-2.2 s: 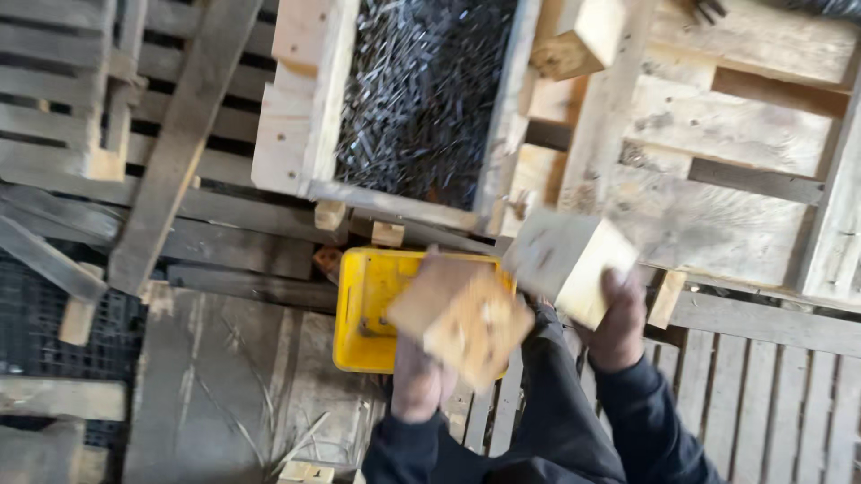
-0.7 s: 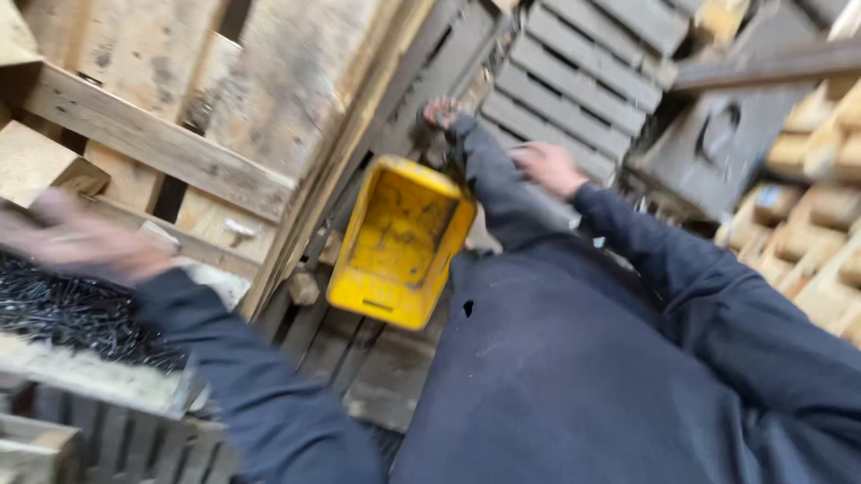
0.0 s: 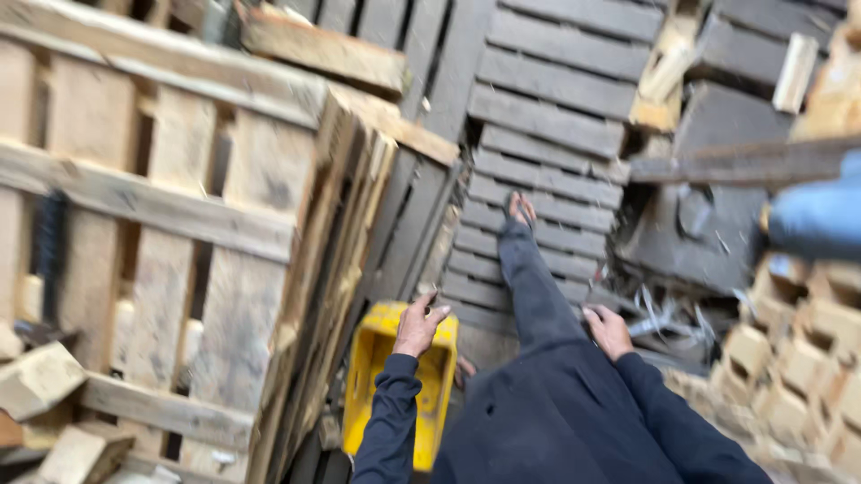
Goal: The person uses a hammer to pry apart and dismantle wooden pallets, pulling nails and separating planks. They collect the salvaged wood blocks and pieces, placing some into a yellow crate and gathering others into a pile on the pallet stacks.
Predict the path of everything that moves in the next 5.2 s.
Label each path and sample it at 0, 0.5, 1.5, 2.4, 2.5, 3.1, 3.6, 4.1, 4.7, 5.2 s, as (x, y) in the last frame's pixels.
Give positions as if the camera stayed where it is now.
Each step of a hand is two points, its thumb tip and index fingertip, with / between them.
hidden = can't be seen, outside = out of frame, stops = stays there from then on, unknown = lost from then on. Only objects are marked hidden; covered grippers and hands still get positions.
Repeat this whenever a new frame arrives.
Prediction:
left hand: (450, 304)/(437, 286) (456, 158)/(443, 159) outside outside outside outside outside outside outside outside
right hand: (581, 299)/(583, 297) (622, 63)/(616, 60) outside outside outside outside outside outside outside outside

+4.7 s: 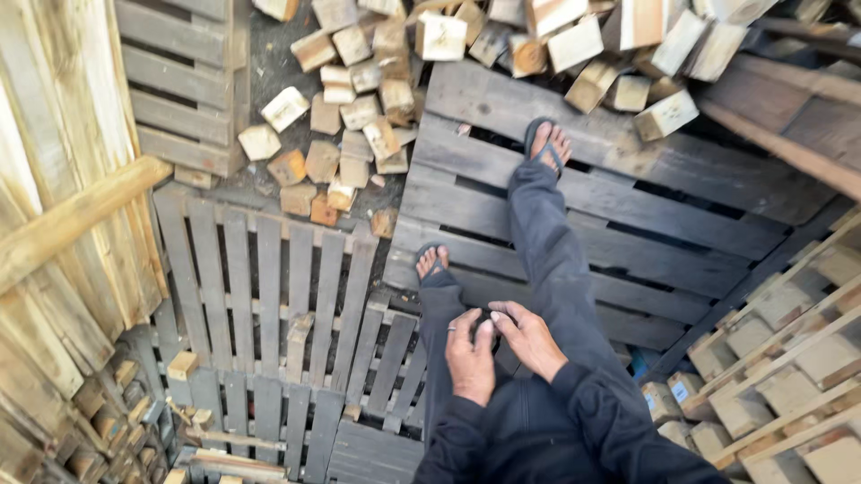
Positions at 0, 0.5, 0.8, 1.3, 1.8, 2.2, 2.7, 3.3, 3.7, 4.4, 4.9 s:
left hand: (487, 323)/(480, 308) (566, 246)/(560, 233) (526, 171)/(524, 164) (546, 74)/(553, 80) (568, 53)/(574, 48) (536, 33)/(538, 29) (550, 31)/(552, 31) (551, 37)/(552, 37) (545, 34)/(545, 36) (538, 45)/(541, 43) (527, 39)/(504, 12)
right hand: (498, 315)/(492, 303) (528, 262)/(523, 255) (534, 194)/(521, 189) (560, 85)/(540, 77) (583, 56)/(561, 51) (551, 28)/(530, 26) (564, 31)/(541, 35) (566, 41)/(543, 42) (521, 52)/(523, 48) (529, 42)/(528, 17) (524, 71)/(511, 68)

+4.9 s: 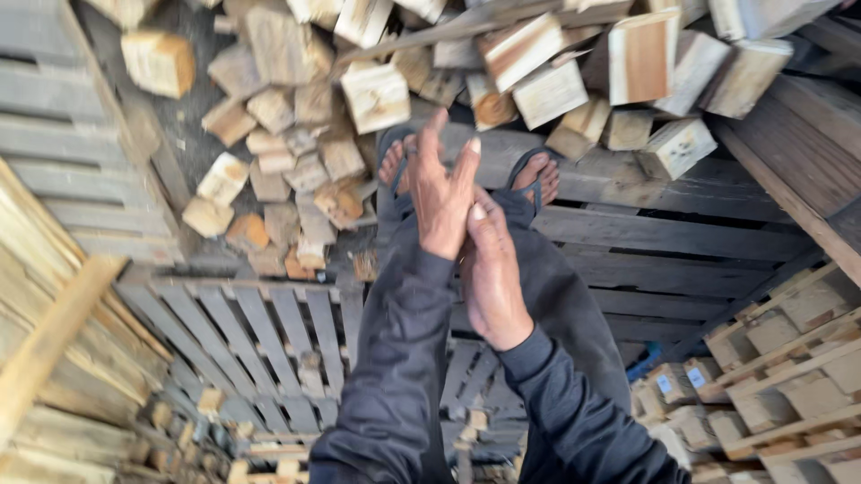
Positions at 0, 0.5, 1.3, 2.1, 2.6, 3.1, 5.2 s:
pale block with orange ringed end: hidden hidden (493, 21) outside stops
left hand: (480, 141)/(446, 104) (464, 7)/outside (484, 76)/(492, 8) unknown
right hand: (477, 214)/(463, 189) (494, 228)/(464, 212) (492, 236)/(465, 220) (496, 261)/(468, 243) (519, 231)/(489, 218) (790, 78)/(769, 52) outside

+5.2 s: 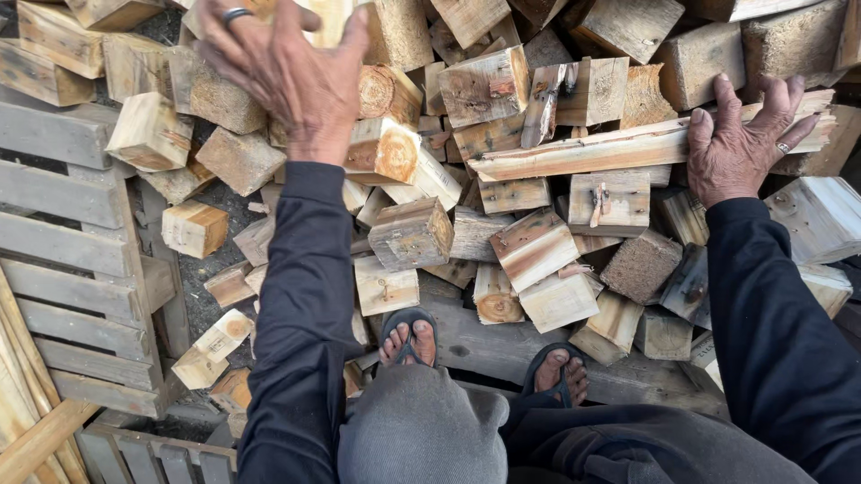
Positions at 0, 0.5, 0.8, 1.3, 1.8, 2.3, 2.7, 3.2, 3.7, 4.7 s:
pale block with orange ringed end: (381, 151) (381, 151) (381, 151) (381, 151) (391, 154) (293, 209) (282, 210) (282, 210) (282, 210) hidden
grey-tan knotted wood block: hidden hidden hidden (331, 59) (356, 109) (356, 109) (356, 109) (356, 109) (356, 109) hidden
white wood block with round-grained end: (425, 181) (425, 181) (425, 181) (425, 181) (425, 181) (425, 181) (418, 192) (255, 258) (255, 258) hidden
weathered grey-brown wood block: hidden hidden hidden hidden hidden (415, 140) (415, 140) (414, 140) (402, 137) outside
right hand: (697, 111)/(715, 87) (691, 91)/(715, 62) (693, 104)/(714, 77) (686, 96)/(717, 61) (690, 100)/(714, 56) (684, 103)/(702, 62) (662, 84)/(648, 63) (668, 83)/(665, 74) (667, 95)/(702, 51) outside

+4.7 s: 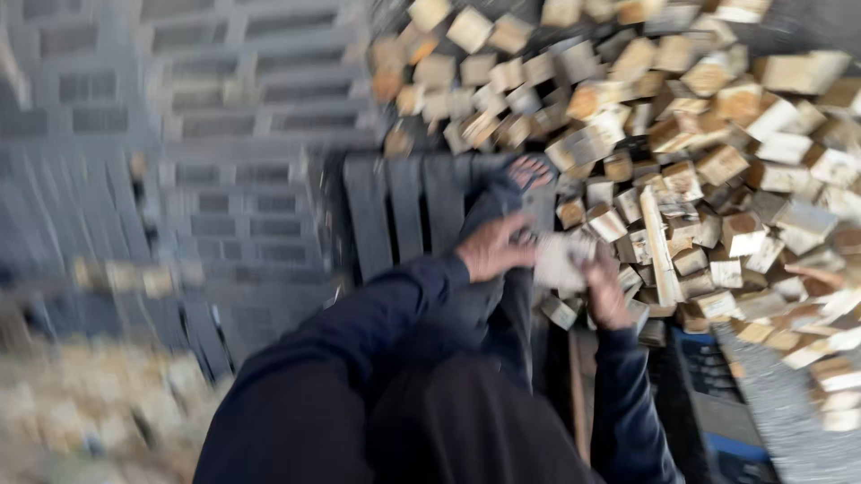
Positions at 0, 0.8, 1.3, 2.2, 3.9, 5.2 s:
weathered grey-brown wood block: (562, 261) (471, 239) (210, 190) outside outside outside
left hand: (532, 257)/(529, 224) (367, 321)/(368, 319) (207, 336)/(220, 330) outside outside outside
right hand: (580, 263)/(591, 234) (464, 213)/(484, 199) (213, 179)/(228, 151) outside outside outside

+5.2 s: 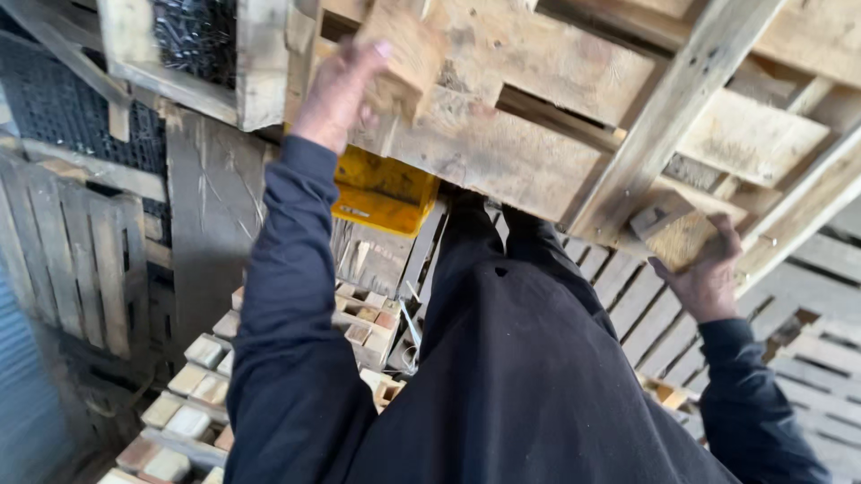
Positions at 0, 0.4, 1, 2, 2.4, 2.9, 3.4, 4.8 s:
reddish-brown wood block: (400, 56) (457, 144) (470, 133) (480, 119) (481, 117) (479, 117) (478, 119) (433, 128)
black-handled claw hammer: hidden hidden (673, 70) (551, 225) (550, 200) (534, 193) (537, 193) (642, 112)
left hand: (385, 53)/(385, 57) (432, 128)/(413, 102) (476, 168)/(438, 115) (487, 151)/(438, 96) (487, 149)/(441, 95) (491, 152)/(444, 102) (489, 154)/(440, 103) (445, 164)/(412, 92)

